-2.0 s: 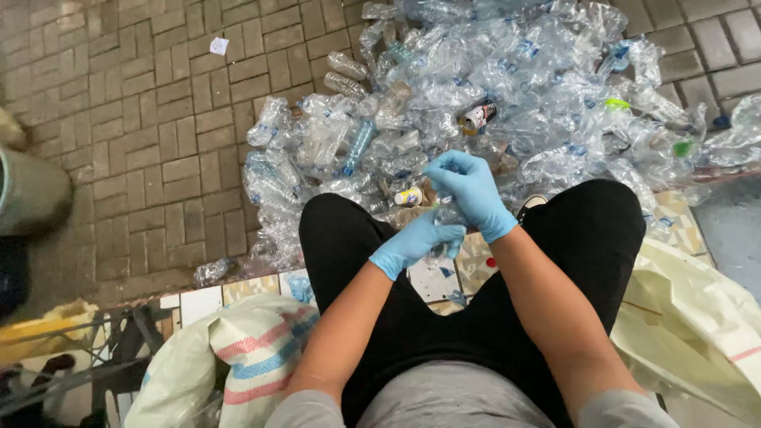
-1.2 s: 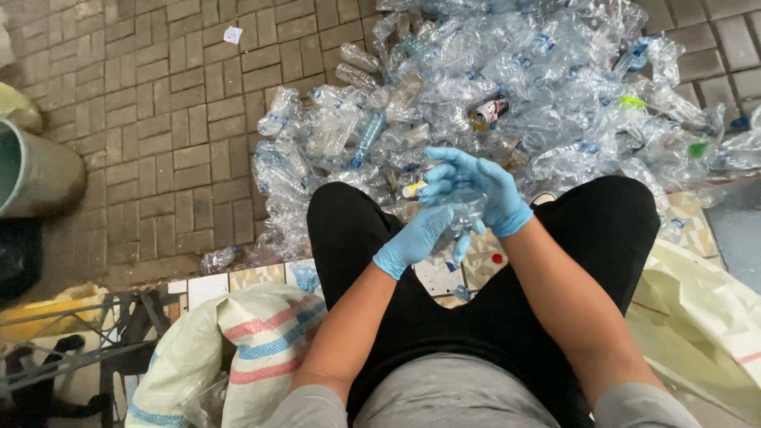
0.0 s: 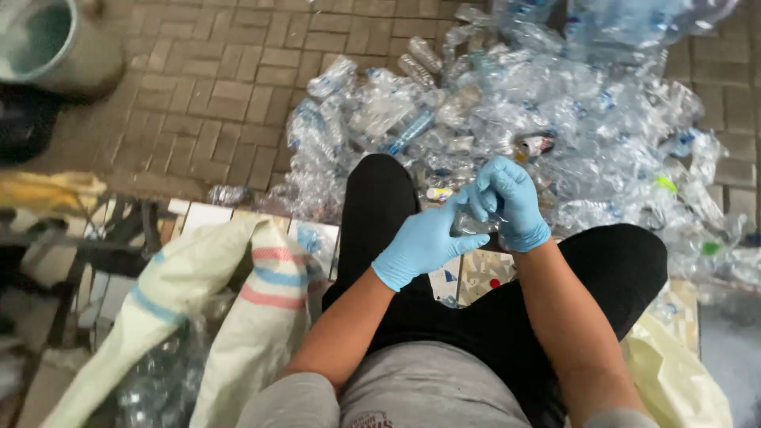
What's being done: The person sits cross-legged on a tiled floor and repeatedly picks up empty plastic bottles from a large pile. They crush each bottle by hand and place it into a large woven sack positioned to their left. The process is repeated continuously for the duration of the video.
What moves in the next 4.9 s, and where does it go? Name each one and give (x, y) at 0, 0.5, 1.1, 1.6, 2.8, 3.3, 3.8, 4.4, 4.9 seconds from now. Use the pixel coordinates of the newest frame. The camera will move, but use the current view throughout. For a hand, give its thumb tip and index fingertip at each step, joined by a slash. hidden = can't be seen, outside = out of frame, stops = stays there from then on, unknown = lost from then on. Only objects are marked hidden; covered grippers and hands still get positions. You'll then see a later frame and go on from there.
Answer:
clear plastic bottle: (476, 221) (252, 291) (142, 394) hidden hidden hidden hidden hidden hidden
clear plastic bottle with blue neck ring: hidden hidden hidden hidden hidden hidden (511, 183) (461, 196) (492, 243)
woven sack with red and blue stripes: (196, 333) (196, 333) (237, 299) (242, 289) stops
left hand: (487, 240)/(463, 206) (247, 324)/(217, 305) (130, 406)/(52, 395) (215, 266)/(170, 224) (502, 177)/(498, 146) (497, 182)/(492, 159) (504, 179)/(484, 177) (470, 198)/(475, 197) (470, 250)/(507, 260)
right hand: (499, 171)/(483, 187) (243, 272)/(242, 268) (189, 294)/(161, 299) (251, 191)/(220, 184) (557, 232)/(565, 224) (568, 233)/(570, 235) (513, 197)/(529, 201) (466, 234)/(463, 224) (532, 197)/(494, 178)

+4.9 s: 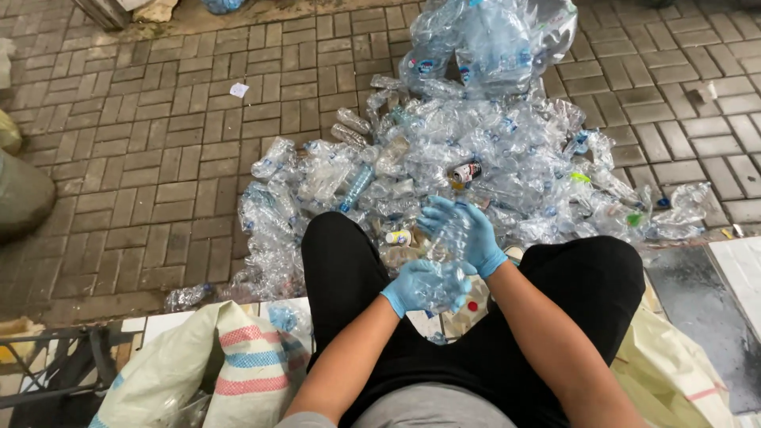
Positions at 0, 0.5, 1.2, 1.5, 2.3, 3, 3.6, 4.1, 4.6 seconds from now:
clear plastic bottle with blue neck ring: (447, 252) (448, 257) (437, 247) (431, 249) (425, 253) (425, 252) (428, 250) (424, 251) (427, 257)
left hand: (430, 265)/(465, 264) (427, 265)/(464, 272) (438, 253)/(431, 239) (430, 244)/(430, 234) (414, 236)/(417, 226) (417, 239)/(412, 222) (420, 238)/(415, 219) (421, 241)/(413, 225) (423, 237)/(421, 229)
right hand: (467, 201)/(431, 195) (466, 209)/(441, 215) (428, 225)/(433, 206) (418, 234)/(424, 213) (414, 243)/(419, 220) (417, 245)/(424, 221) (417, 241)/(423, 220) (418, 247)/(422, 225) (422, 235)/(430, 228)

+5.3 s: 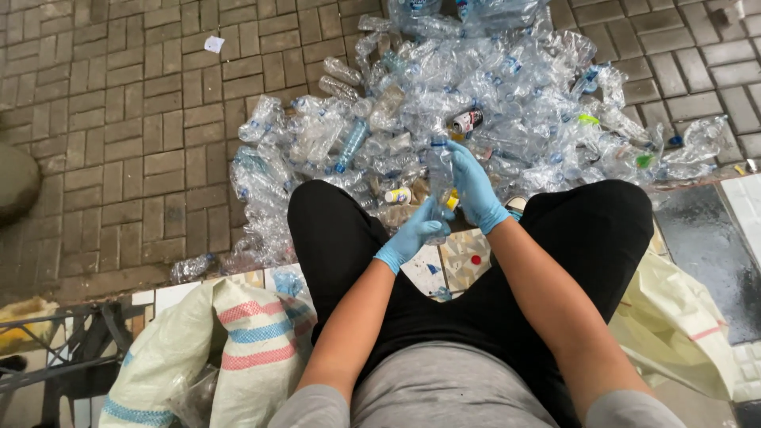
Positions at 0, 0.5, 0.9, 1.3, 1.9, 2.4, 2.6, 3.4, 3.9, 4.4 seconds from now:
clear plastic bottle with blue neck ring: (440, 188) (441, 194) (443, 191) (445, 196) (451, 217) (439, 208) (435, 201) (455, 233) (459, 203) (447, 203)
left hand: (440, 225)/(440, 191) (414, 219)/(459, 204) (431, 225)/(451, 200) (447, 222)/(438, 207) (432, 238)/(466, 239) (454, 218)/(448, 216) (449, 218)/(435, 216) (438, 240)/(464, 253) (465, 228)/(457, 213) (457, 215)/(447, 215)
right hand: (453, 156)/(445, 140) (458, 172)/(443, 138) (448, 169)/(446, 145) (425, 182)/(446, 171) (474, 188)/(433, 171) (422, 190)/(432, 178) (424, 183)/(437, 176) (464, 188)/(440, 199) (456, 155)/(450, 172) (441, 162)/(442, 177)

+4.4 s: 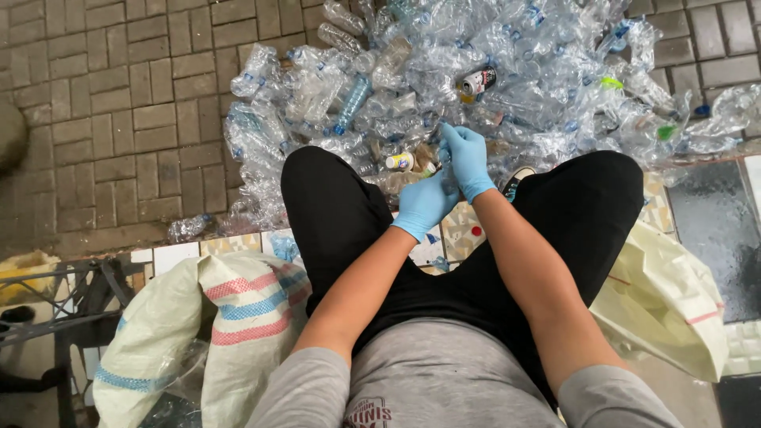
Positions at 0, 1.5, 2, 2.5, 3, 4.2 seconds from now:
clear plastic bottle with blue neck ring: (449, 172) (458, 188) (450, 175) (447, 192) (428, 168) outside
left hand: (460, 188)/(449, 186) (467, 215)/(466, 218) (462, 199)/(461, 206) (447, 202)/(440, 205) (443, 185)/(438, 183) outside
right hand: (446, 124)/(446, 141) (473, 120)/(450, 149) (445, 123)/(443, 152) (448, 154)/(451, 169) (418, 135)/(423, 147) outside

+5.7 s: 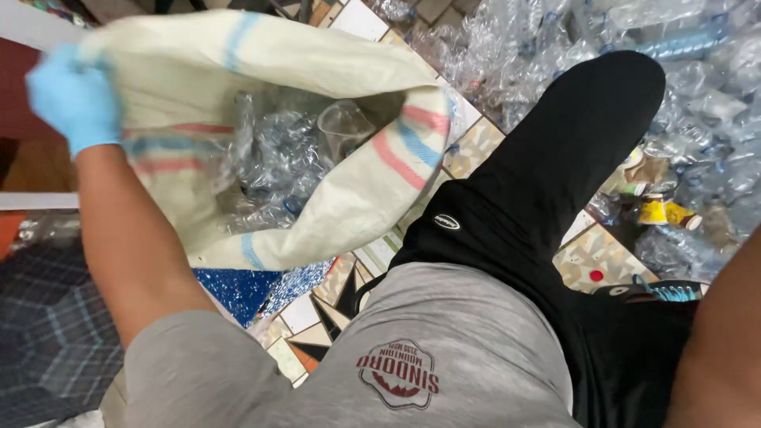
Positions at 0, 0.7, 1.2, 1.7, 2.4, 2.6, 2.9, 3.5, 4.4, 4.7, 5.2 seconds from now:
dirty brownish clear plastic bottle: hidden hidden (571, 191) (571, 191) (571, 191) (588, 201) (646, 183) (697, 198) (679, 232) (678, 254) (655, 227)
woven sack with red and blue stripes: (274, 143) (273, 130) (337, 106) stops
left hand: (116, 67)/(102, 75) (330, 204)/(289, 194) (280, 164)/(264, 167) (734, 88)/outside (549, 194)/(549, 186) (561, 202)/(556, 195) (637, 192)/(635, 189) (698, 181)/(696, 192) (649, 255)/(652, 262) (658, 267)/(652, 277) (624, 251)/(624, 236)

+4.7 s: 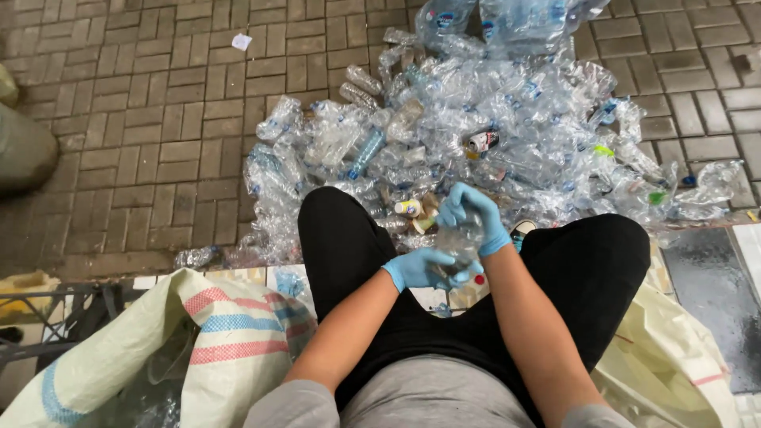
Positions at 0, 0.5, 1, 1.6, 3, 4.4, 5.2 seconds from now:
dirty brownish clear plastic bottle: (458, 241) (451, 229) (448, 221) (457, 223) (439, 214) outside hidden
left hand: (462, 257)/(468, 265) (458, 256)/(450, 246) (458, 244)/(450, 244) (454, 241)/(457, 237) (447, 236)/(441, 225) outside (276, 271)/(240, 240)
right hand: (472, 192)/(457, 202) (442, 197)/(444, 203) (441, 187)/(435, 193) (473, 171)/(452, 185) (432, 184)/(432, 190) (89, 390)/(48, 368) (268, 226)/(246, 200)

